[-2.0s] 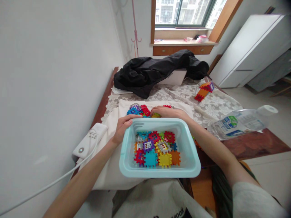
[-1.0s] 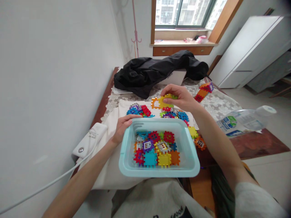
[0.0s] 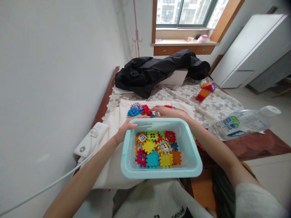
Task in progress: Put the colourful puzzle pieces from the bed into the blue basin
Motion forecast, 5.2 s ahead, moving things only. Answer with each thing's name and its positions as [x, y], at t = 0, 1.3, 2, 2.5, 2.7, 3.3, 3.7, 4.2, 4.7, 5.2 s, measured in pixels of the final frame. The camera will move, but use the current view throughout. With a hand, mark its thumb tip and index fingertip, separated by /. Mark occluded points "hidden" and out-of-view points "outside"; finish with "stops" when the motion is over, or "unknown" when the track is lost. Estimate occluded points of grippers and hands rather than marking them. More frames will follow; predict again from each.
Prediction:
bunch of blue and red puzzle pieces: hidden [151, 113] [155, 114] [157, 111] [157, 110] [138, 158] stops
bunch of orange and red puzzle pieces: hidden hidden hidden hidden hidden [145, 110] [145, 110] [149, 115] [155, 114] [162, 108]

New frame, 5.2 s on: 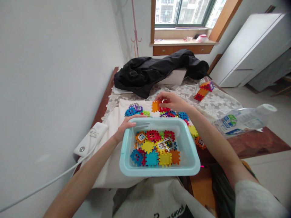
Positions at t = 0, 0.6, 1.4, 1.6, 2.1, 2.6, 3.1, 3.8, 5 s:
bunch of orange and red puzzle pieces: [160, 107] [158, 151] stops
bunch of lime and red puzzle pieces: [146, 113] [146, 113] [150, 115] [147, 115] [149, 116] [149, 115] [149, 115] [154, 111] [145, 142]
right hand: [159, 106]/[156, 103] [149, 126]/[142, 120] [151, 124]/[144, 118] [150, 124]/[144, 120] [151, 125]/[145, 122] [149, 125]/[143, 119] [149, 124]/[143, 119] [153, 116]/[149, 111] [159, 119]/[152, 115]

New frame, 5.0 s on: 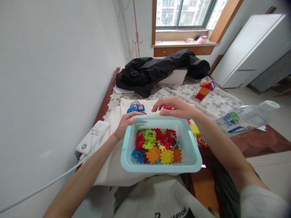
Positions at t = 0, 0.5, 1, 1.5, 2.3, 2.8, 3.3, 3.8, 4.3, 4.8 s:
bunch of orange and blue puzzle pieces: hidden hidden hidden hidden [169, 111] [168, 109] [168, 110] [164, 113] [178, 102] [165, 142]
left hand: [137, 120]/[143, 116] [138, 116]/[141, 111] [142, 119]/[146, 112] [151, 108]/[152, 109] [146, 106]/[147, 104] [147, 118]/[147, 112] [145, 118]/[149, 113] [144, 118]/[149, 111] [143, 118]/[148, 110] [145, 119]/[146, 108]
right hand: [159, 116]/[152, 113] [189, 135]/[184, 121] [180, 127]/[176, 113] [159, 116]/[154, 106] [169, 115]/[172, 111] [164, 111]/[167, 101] [163, 110]/[166, 109] [160, 117]/[159, 113] [175, 99]/[175, 97] [180, 100]/[167, 105]

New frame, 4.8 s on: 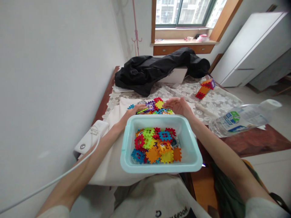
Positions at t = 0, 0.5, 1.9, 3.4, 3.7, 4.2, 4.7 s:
bunch of lime and blue puzzle pieces: [142, 111] [133, 103] [147, 132] stops
left hand: [145, 118]/[146, 107] [137, 103]/[133, 95] [146, 117]/[150, 113] [146, 115]/[149, 113] [146, 116]/[150, 112] [144, 112]/[146, 109] [141, 108]/[141, 105]
right hand: [180, 99]/[167, 104] [159, 115]/[156, 109] [159, 117]/[155, 110] [158, 120]/[156, 118] [158, 118]/[153, 112] stops

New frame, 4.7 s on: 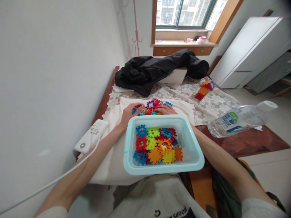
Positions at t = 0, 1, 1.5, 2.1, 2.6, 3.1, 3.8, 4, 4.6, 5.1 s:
bunch of orange and purple window puzzle pieces: [141, 110] [144, 125] [148, 129] stops
bunch of turquoise and orange puzzle pieces: [156, 113] [161, 112] [162, 111] [171, 102] [166, 137] stops
bunch of red, lime and blue puzzle pieces: hidden hidden hidden hidden [168, 110] [164, 112] [162, 112] [162, 112] [170, 106] [173, 103]
left hand: [141, 108]/[142, 105] [144, 118]/[146, 119] [142, 119]/[151, 117] [143, 118]/[153, 117] [141, 119]/[151, 115] stops
right hand: [159, 119]/[154, 113] [160, 118]/[156, 110] [161, 115]/[157, 110] [175, 101]/[170, 97] [170, 105]/[163, 103] [161, 115]/[158, 110] [161, 118]/[157, 109] [160, 117]/[156, 109] [165, 108]/[165, 101] [172, 102]/[169, 97]

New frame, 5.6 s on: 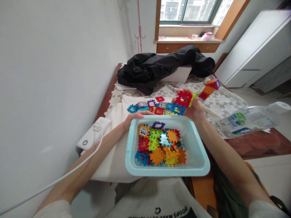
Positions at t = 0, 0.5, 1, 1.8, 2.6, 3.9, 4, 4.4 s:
bunch of red, lime and blue puzzle pieces: [184, 101] [179, 113] [180, 124] [182, 117] [168, 135] stops
red window puzzle piece: [159, 111] [159, 111] [159, 111] [159, 111] [159, 113] [161, 114] [161, 113] [181, 94]
right hand: [195, 97]/[179, 91] [187, 114]/[173, 110] [184, 122]/[175, 126] [184, 116]/[177, 113] [162, 120]/[156, 113] [162, 118]/[159, 117] [162, 115]/[160, 114] [178, 99]/[180, 96]

